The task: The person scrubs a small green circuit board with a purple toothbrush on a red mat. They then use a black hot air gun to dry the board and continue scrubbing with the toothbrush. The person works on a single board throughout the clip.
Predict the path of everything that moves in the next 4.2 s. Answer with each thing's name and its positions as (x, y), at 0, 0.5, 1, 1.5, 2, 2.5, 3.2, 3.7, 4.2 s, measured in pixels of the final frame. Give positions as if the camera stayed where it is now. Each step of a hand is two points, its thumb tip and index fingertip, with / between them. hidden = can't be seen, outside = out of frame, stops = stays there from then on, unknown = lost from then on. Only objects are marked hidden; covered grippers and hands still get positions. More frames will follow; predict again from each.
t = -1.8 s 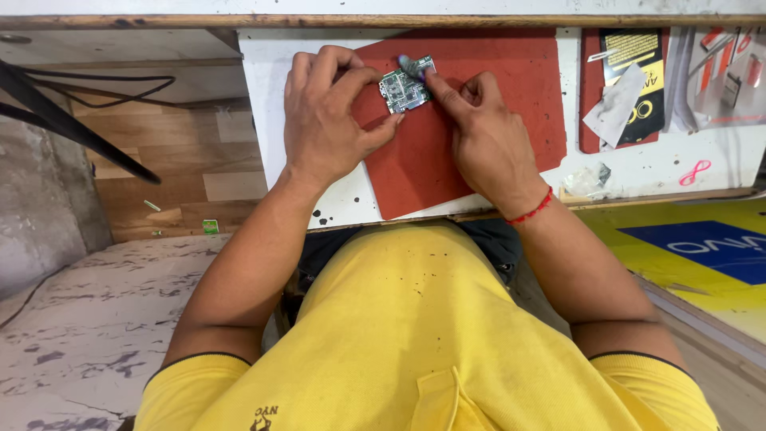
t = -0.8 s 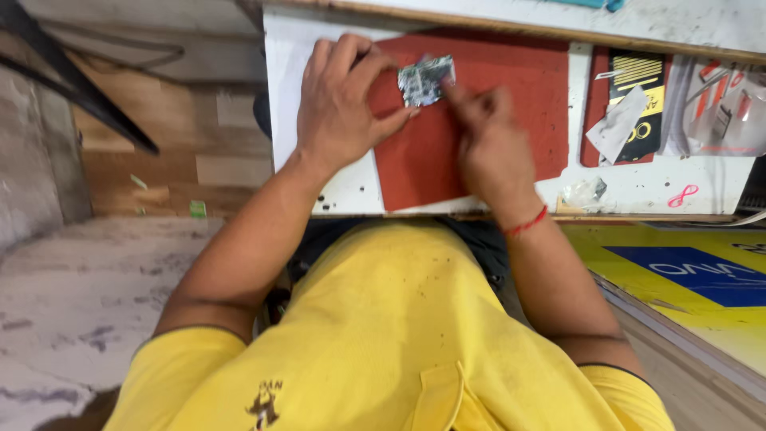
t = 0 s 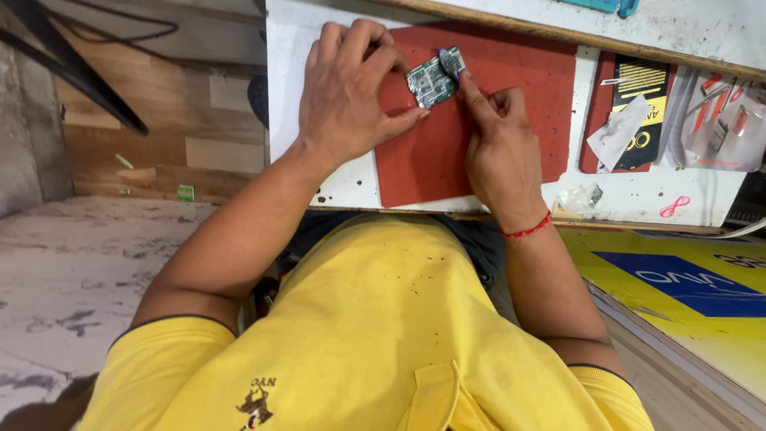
purple toothbrush: (458, 74) (435, 99) (422, 96) (449, 75) (460, 62) (456, 79) (464, 71) (467, 79) (461, 63)
left hand: (420, 116)/(397, 75) (417, 104)/(396, 46) (411, 110)/(397, 74) stops
right hand: (483, 125)/(463, 76) (475, 145)/(441, 98) (461, 145)/(426, 102) (485, 127)/(453, 77) (488, 109)/(465, 59) (485, 139)/(461, 85) (482, 113)/(472, 69) (479, 124)/(472, 80) (476, 104)/(468, 62)

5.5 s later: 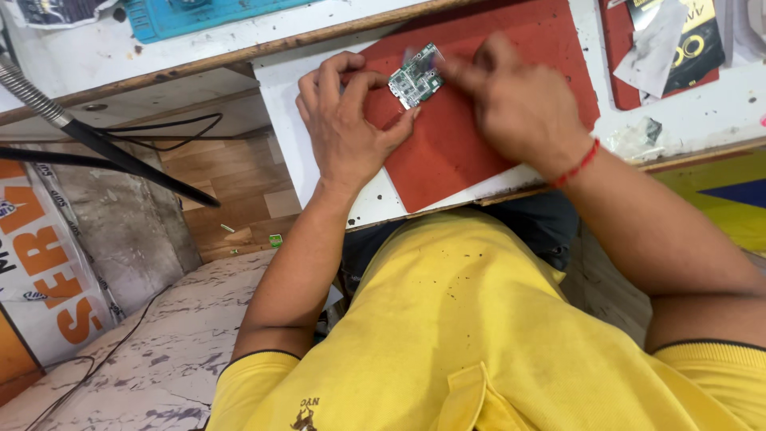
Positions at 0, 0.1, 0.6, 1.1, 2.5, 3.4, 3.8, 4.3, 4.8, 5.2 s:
purple toothbrush: (433, 62) (421, 84) (417, 95) (410, 108) (435, 60) (441, 51) (430, 86) (438, 82) (444, 89) (416, 108)
right hand: (479, 87)/(440, 62) (475, 105)/(423, 84) (475, 108)/(423, 95) (474, 115)/(419, 105) (477, 92)/(443, 59) (483, 84)/(452, 48) (476, 117)/(430, 86) (484, 121)/(443, 81) (478, 113)/(447, 86) (471, 138)/(423, 106)

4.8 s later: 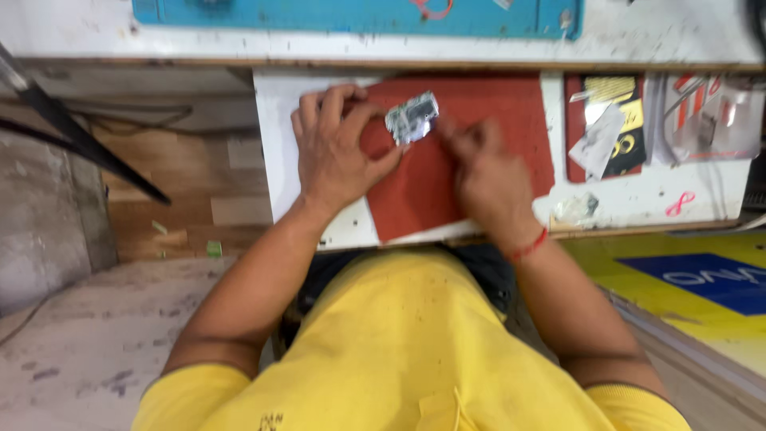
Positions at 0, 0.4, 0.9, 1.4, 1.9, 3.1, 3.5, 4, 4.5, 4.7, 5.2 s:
small green circuit board: (412, 119) (413, 112) (411, 110) (408, 112) (409, 111) (406, 114) (407, 114) (409, 119) (410, 120) (395, 106) (395, 106)
purple toothbrush: (436, 126) (407, 137) (402, 135) (407, 127) (420, 110) (421, 116) (422, 131) (432, 116) (405, 136) (403, 136) (398, 99)
left hand: (398, 146)/(380, 113) (401, 144)/(381, 109) (398, 144)/(380, 111) (397, 145)/(378, 113) (399, 142)/(377, 113) (397, 144)/(377, 111) (398, 143)/(378, 110) (397, 152)/(379, 117) (396, 150)/(380, 116) (410, 156)/(390, 122) (605, 379)/(635, 315)
right hand: (462, 152)/(439, 124) (453, 173)/(414, 137) (449, 169)/(410, 136) (450, 162)/(414, 129) (461, 140)/(425, 109) (460, 145)/(426, 118) (454, 174)/(430, 127) (465, 156)/(436, 118) (442, 171)/(405, 132) (443, 176)/(407, 142) (429, 143)/(402, 103)

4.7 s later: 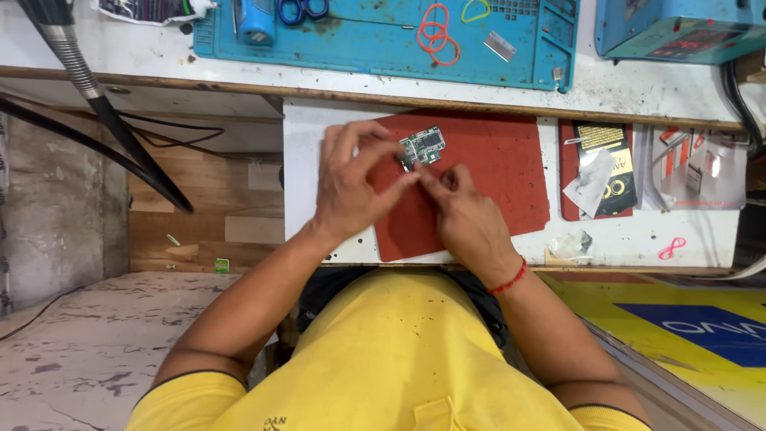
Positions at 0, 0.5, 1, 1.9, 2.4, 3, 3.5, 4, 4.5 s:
purple toothbrush: (414, 163) (413, 130) (432, 147) (437, 132) (421, 158) (427, 159) (443, 136) (436, 150) (433, 163)
left hand: (422, 179)/(408, 148) (590, 380)/(617, 321) (479, 283)/(473, 251) (414, 173)/(404, 135) (413, 175)/(400, 131) (409, 176)/(394, 126) (412, 174)/(398, 142) (414, 173)/(400, 140) (408, 170)/(398, 136)
right hand: (447, 202)/(418, 168) (437, 171)/(417, 134) (462, 180)/(439, 147) (463, 177)/(438, 139) (458, 193)/(428, 155) (461, 188)/(428, 154) (468, 177)/(445, 140) (470, 179)/(446, 145) (470, 193)/(442, 155)

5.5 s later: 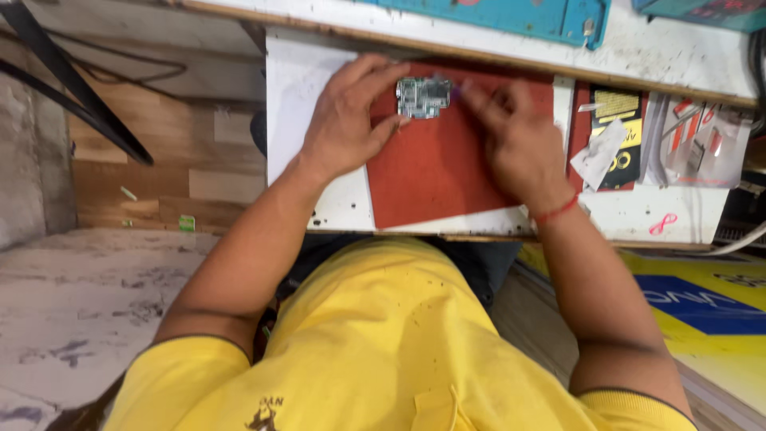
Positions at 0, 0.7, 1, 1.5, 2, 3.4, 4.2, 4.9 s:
small green circuit board: (423, 97) (427, 115) (426, 110) (427, 121) (430, 110) (430, 110) (426, 118) (426, 120)
purple toothbrush: (456, 91) (436, 115) (427, 118) (463, 111) (521, 114) (539, 125) stops
black hot air gun: hidden hidden hidden hidden hidden (326, 122) (344, 131) (343, 127)
left hand: (407, 123)/(407, 65) (398, 127)/(414, 61) (396, 126)/(413, 57) (400, 134)/(414, 79) outside (360, 104)/(372, 100) (385, 120)/(388, 105) (385, 114)/(384, 96)
right hand: (483, 129)/(452, 100) (473, 141)/(438, 116) (472, 133)/(433, 110) (499, 151)/(472, 111) (526, 131)/(532, 112) (480, 122)/(483, 96) (457, 128)/(457, 98) (456, 128)/(459, 99)

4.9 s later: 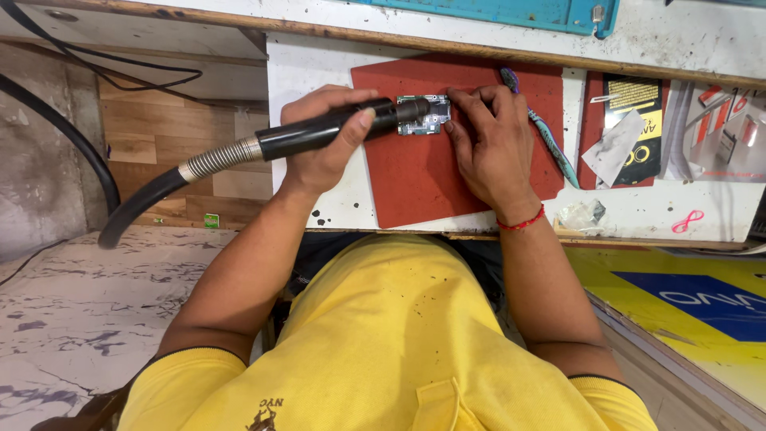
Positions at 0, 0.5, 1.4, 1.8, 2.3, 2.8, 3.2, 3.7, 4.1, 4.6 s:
small green circuit board: (424, 115) (417, 106) (412, 105) (405, 98) (404, 103) (404, 103) (413, 101) (403, 105) (403, 116) (404, 116)
black hot air gun: (329, 129) (313, 146) (317, 141) (310, 130) (311, 152) (306, 139) (316, 144) (315, 156) (316, 156) (310, 149)
left hand: (370, 115)/(370, 96) (348, 127)/(348, 120) (351, 121)/(346, 107) (340, 111)/(337, 98) (349, 136)/(342, 117) (339, 120)/(333, 106) (351, 126)/(344, 112) (354, 144)/(345, 122) (352, 141)/(343, 121) (343, 128)/(335, 113)
right hand: (449, 125)/(450, 95) (439, 123)/(434, 92) (440, 115)/(433, 84) (438, 111)/(434, 82) (429, 113)/(422, 84) (430, 114)/(422, 85) (435, 115)/(427, 84) (433, 116)/(426, 86) (435, 117)/(429, 85) (440, 117)/(434, 87)

